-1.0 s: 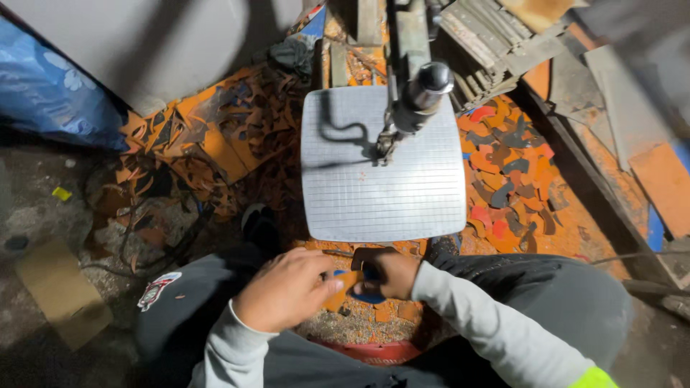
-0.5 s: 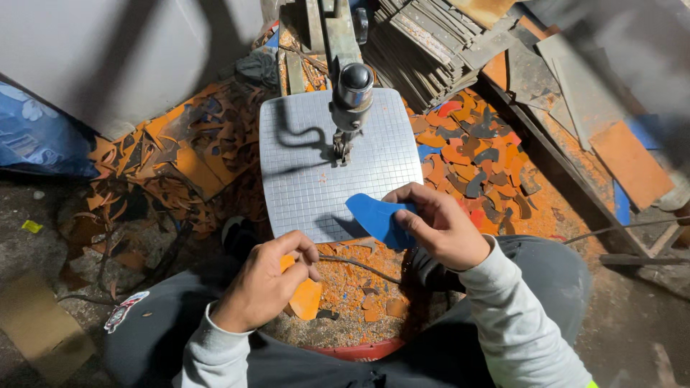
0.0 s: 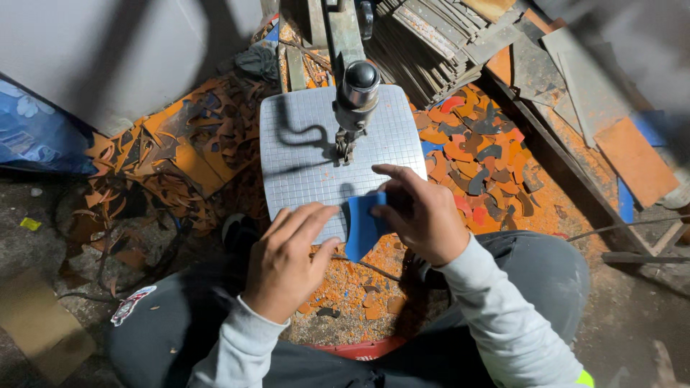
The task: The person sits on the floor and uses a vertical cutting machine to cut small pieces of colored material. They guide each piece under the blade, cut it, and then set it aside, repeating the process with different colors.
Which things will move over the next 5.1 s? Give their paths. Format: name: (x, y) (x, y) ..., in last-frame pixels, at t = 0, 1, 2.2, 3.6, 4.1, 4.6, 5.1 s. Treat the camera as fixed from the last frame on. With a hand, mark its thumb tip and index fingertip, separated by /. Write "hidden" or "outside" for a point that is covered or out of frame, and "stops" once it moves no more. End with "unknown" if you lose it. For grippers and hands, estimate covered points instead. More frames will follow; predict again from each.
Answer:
blue cut piece of material: (363, 224) (352, 191) (352, 187) (354, 184) (355, 182) (355, 179) (355, 175)
left hand: (333, 240)/(327, 209) (340, 230)/(337, 215) (342, 224)/(340, 212) (343, 250)/(340, 222) (342, 250)/(343, 218) stops
right hand: (380, 214)/(380, 173) (364, 209)/(371, 174) (365, 207)/(370, 171) (370, 200)/(370, 167) (370, 197)/(370, 164) (374, 192)/(369, 159) (367, 196)/(368, 169)

